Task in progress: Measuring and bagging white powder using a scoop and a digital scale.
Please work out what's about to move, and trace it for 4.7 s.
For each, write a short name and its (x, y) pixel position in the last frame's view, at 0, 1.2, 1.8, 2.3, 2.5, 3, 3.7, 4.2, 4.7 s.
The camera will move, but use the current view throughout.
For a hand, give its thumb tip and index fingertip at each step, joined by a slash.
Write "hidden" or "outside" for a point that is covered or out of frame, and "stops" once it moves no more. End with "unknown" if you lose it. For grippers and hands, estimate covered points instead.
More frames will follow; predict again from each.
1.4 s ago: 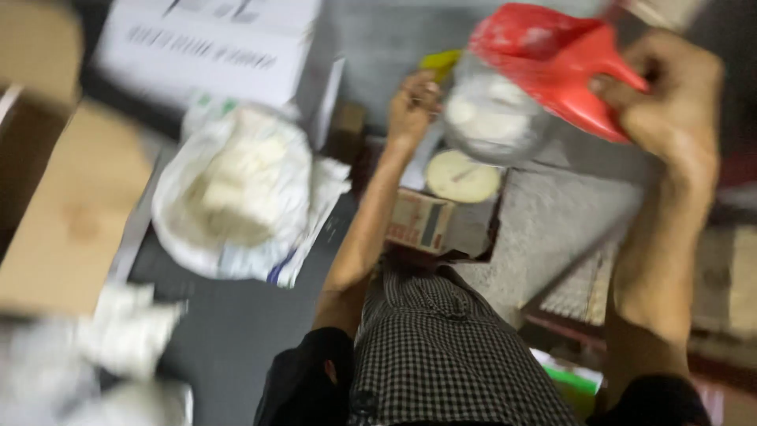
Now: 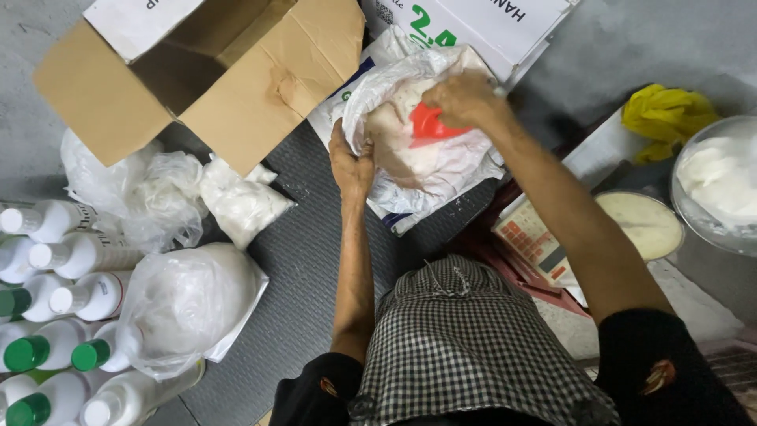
red plastic scoop: (433, 122) (423, 142) (411, 128) (396, 149) (392, 146) (406, 127) (404, 155) (414, 147) (431, 154)
left hand: (369, 140)/(337, 120) (370, 146)/(343, 125) (371, 146)/(346, 125) (375, 146)/(353, 123) (372, 147)/(351, 125) (370, 147)/(348, 125) (371, 144)/(351, 123) (371, 146)/(355, 124) (386, 150)/(368, 132)
right hand: (447, 115)/(435, 111) (440, 136)/(426, 132) (426, 132)/(427, 120) (397, 151)/(399, 133) (403, 149)/(406, 136) (422, 139)/(425, 132) (422, 157)/(409, 144) (434, 159)/(436, 144) (444, 170)/(453, 153)

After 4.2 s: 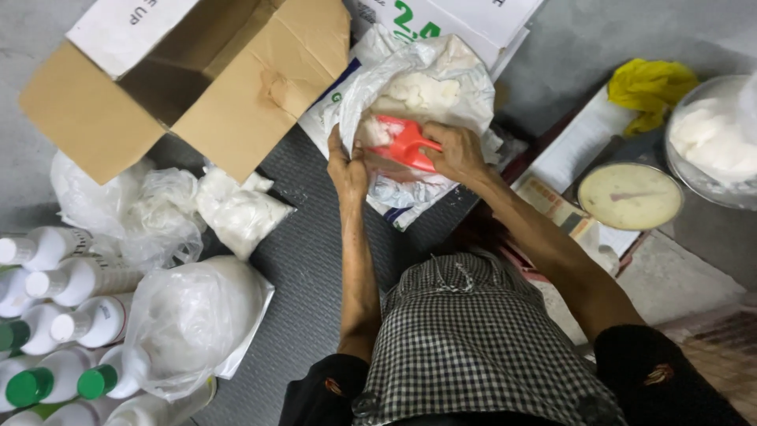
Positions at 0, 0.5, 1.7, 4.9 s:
red plastic scoop: (400, 141) (417, 146) outside (704, 64)
left hand: (357, 143)/(338, 122) (373, 146)/(352, 130) (642, 87)/(644, 82) (508, 84)/(511, 64)
right hand: (421, 151)/(422, 136) (432, 161)/(439, 143) outside (753, 100)/outside

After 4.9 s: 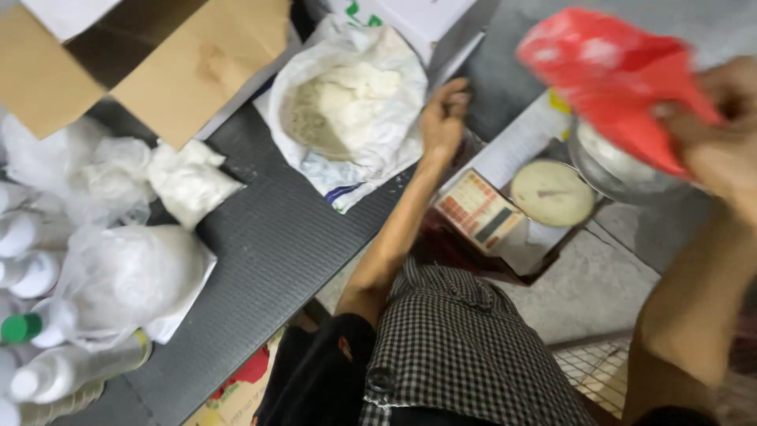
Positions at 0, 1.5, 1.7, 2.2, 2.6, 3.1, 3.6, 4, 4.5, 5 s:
red plastic scoop: (621, 89) (321, 116) (323, 132) (314, 151) (315, 139) (329, 138) (386, 144) (517, 155) outside (755, 202)
clear plastic bag of white powder: (615, 154) (615, 154) (615, 154) (615, 154) (615, 154) (615, 154) (615, 154) (615, 154) (615, 154) (619, 187)
left hand: (462, 98)/(465, 79) (300, 163)/(267, 133) (297, 163)/(265, 132) (293, 160)/(266, 129) (292, 161)/(267, 129) (292, 162)/(267, 131) (290, 142)/(279, 125) (372, 122)/(352, 107) (554, 138)/(558, 116) (680, 141)/(677, 136)
right hand: (660, 123)/(678, 112) (342, 116)/(338, 116) (346, 130)/(340, 133) (334, 151)/(329, 147) (336, 149)/(335, 137) (355, 151)/(362, 143) (410, 165)/(419, 155) (525, 194)/(536, 189) outside outside

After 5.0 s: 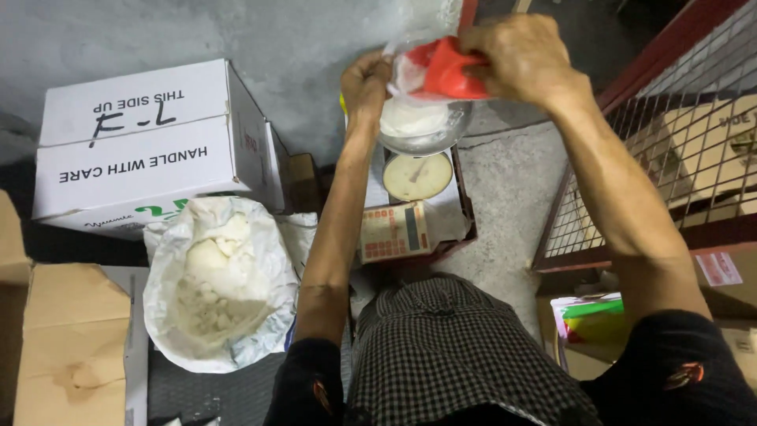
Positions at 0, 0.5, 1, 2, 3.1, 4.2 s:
red plastic scoop: (442, 70) (446, 58) (489, 62) (226, 280) (241, 290) (241, 290)
clear plastic bag of white powder: (413, 104) (419, 101) (411, 82) (411, 82) (411, 82) (425, 72)
left hand: (389, 59)/(389, 55) (387, 52)/(395, 52) (352, 84)/(346, 68) (186, 315)/(180, 308) (271, 193)/(252, 179) (400, 18)/(403, 20)
right hand: (485, 68)/(469, 46) (497, 47)/(488, 48) (513, 63)/(519, 52) (217, 285)/(208, 273) (376, 141)/(371, 123) (453, 1)/(452, 7)

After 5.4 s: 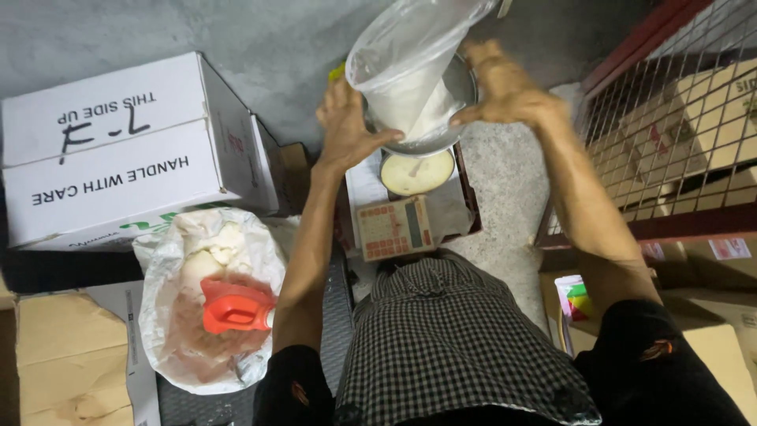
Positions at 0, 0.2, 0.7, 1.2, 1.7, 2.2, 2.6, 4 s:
clear plastic bag of white powder: (410, 77) (410, 80) (425, 100) (411, 94) (429, 108) (425, 129) (447, 112) (430, 124)
left hand: (403, 133)/(357, 69) (416, 122)/(387, 69) (429, 27)/(425, 15) (423, 125)/(398, 49) (432, 88)/(428, 81) (437, 111)/(438, 94) (440, 87)/(443, 78) (420, 105)/(418, 93)
right hand: (454, 119)/(465, 44) (436, 131)/(434, 63) (408, 117)/(419, 86) (424, 79)/(404, 67) (430, 73)/(418, 56) (508, 110)/(512, 103) (393, 144)/(391, 135) (438, 91)/(446, 95)

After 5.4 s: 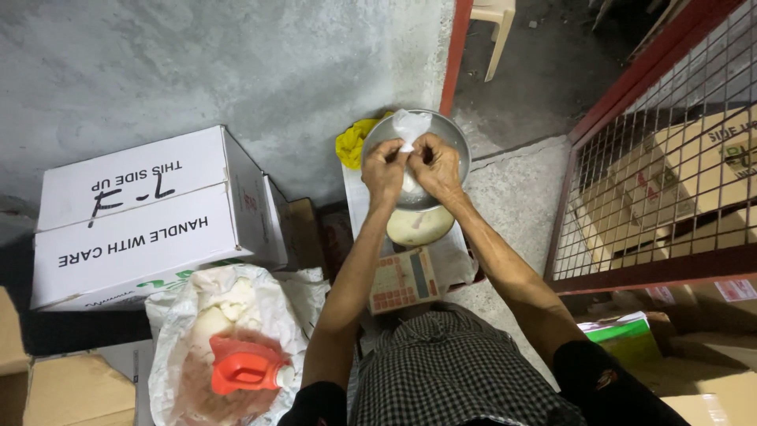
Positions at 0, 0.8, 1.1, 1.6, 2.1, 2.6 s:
clear plastic bag of white powder: (412, 166) (414, 172) (416, 177) (426, 175) (428, 168) (430, 178)
left hand: (407, 151)/(402, 144) (404, 152)/(404, 148) (409, 155)/(407, 150) (420, 159)/(413, 150) (421, 158)/(411, 151) (427, 151)/(421, 146)
right hand: (414, 154)/(417, 153) (419, 155)/(419, 148) (416, 152)/(417, 149) (420, 145)/(424, 141) (435, 131)/(438, 130) (423, 171)/(431, 155)

